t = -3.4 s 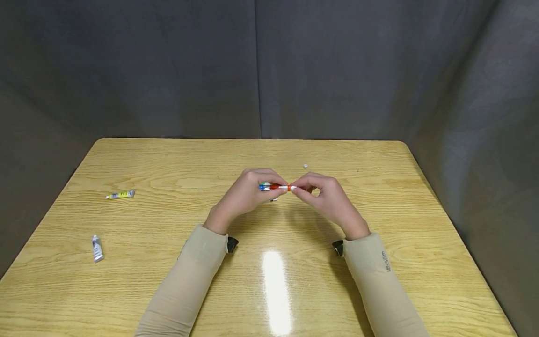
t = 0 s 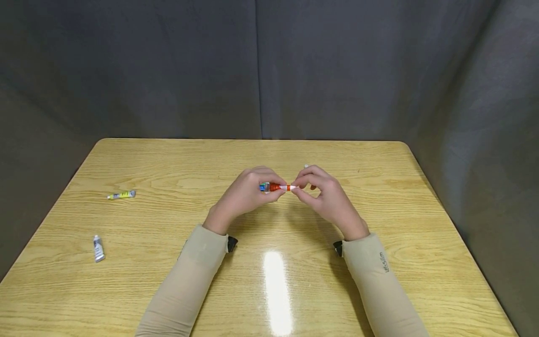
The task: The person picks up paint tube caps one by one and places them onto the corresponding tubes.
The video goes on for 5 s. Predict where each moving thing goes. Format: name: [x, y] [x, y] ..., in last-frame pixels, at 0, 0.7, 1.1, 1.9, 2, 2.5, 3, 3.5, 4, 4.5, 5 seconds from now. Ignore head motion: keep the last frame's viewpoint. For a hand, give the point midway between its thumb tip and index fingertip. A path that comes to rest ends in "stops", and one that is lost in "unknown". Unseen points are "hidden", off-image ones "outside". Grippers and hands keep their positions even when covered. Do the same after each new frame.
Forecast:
red paint tube: [278, 187] [278, 188] [274, 190] [267, 198] [266, 199] [265, 203] [267, 205] [267, 204] [268, 205] [269, 204] [263, 205]
small white cap: [295, 188] [294, 189] [290, 192] [280, 199] [279, 201] [276, 204] stops
left hand: [286, 189] [286, 189] [283, 191] [274, 200] [273, 201] [270, 206] [269, 206] [270, 205] [270, 206] [269, 204] [254, 188]
right hand: [293, 190] [292, 189] [297, 188] [330, 181] [332, 184] [332, 192] [330, 196] [330, 199] [329, 199] [328, 197] [329, 188]

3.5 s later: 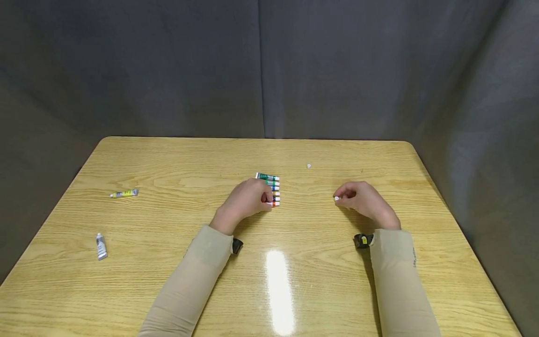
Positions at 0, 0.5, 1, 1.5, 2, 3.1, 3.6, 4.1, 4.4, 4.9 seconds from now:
white paint tube: [101, 246] [101, 246] [101, 246] [101, 246] [101, 246] [101, 246] [101, 246] [101, 246] [100, 242] [121, 225]
small white cap: [336, 198] [336, 199] [333, 197] [336, 187] [340, 181] [337, 180] [324, 184] [314, 187] stops
left hand: [272, 205] [272, 205] [271, 204] [256, 188] [228, 173] [147, 197] [126, 214] [120, 228] [120, 233] [137, 221]
right hand: [332, 199] [332, 200] [330, 197] [332, 188] [335, 182] [333, 182] [321, 184] [310, 188] stops

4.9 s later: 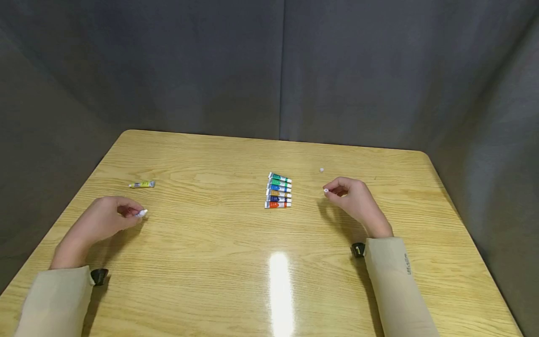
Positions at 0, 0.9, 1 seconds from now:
white paint tube: [139, 215] [213, 184] [224, 181]
left hand: [153, 213] [221, 185] [228, 183]

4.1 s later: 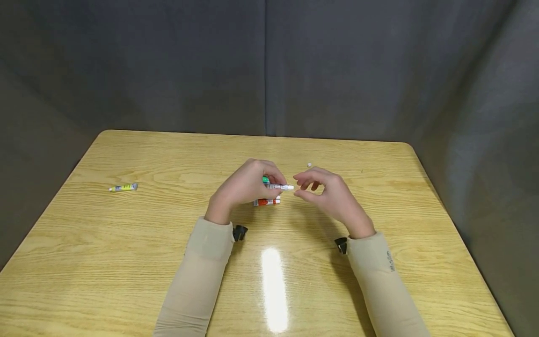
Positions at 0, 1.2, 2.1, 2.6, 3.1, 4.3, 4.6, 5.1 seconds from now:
white paint tube: [277, 187] [277, 187] [278, 189] [279, 188] [283, 188] [277, 195] [275, 197] [274, 202]
small white cap: [291, 188] [291, 188] [291, 190] [292, 190] [294, 189] [286, 195] [284, 198] [281, 203]
left hand: [283, 189] [283, 190] [284, 191] [285, 191] [288, 189] [279, 196] [278, 199] [277, 202]
right hand: [293, 187] [291, 189] [291, 191] [291, 190] [295, 190] [305, 184] [310, 182] [319, 173]

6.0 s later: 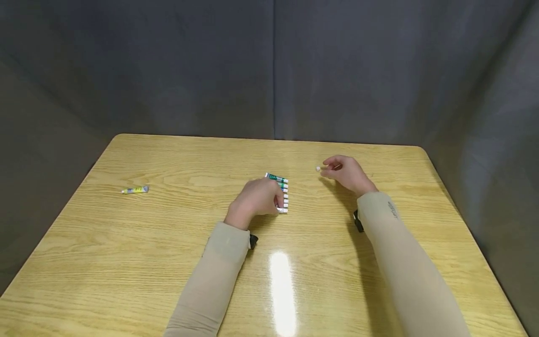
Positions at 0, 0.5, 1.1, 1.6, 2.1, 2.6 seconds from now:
left hand: [280, 208] [278, 210] [277, 210] [275, 202] [273, 191] [238, 181]

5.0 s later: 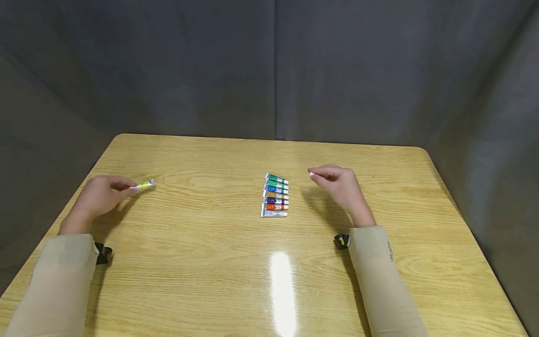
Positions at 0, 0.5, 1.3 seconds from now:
yellow paint tube: [143, 185] [165, 174] [237, 173]
left hand: [147, 187] [170, 172] [239, 166]

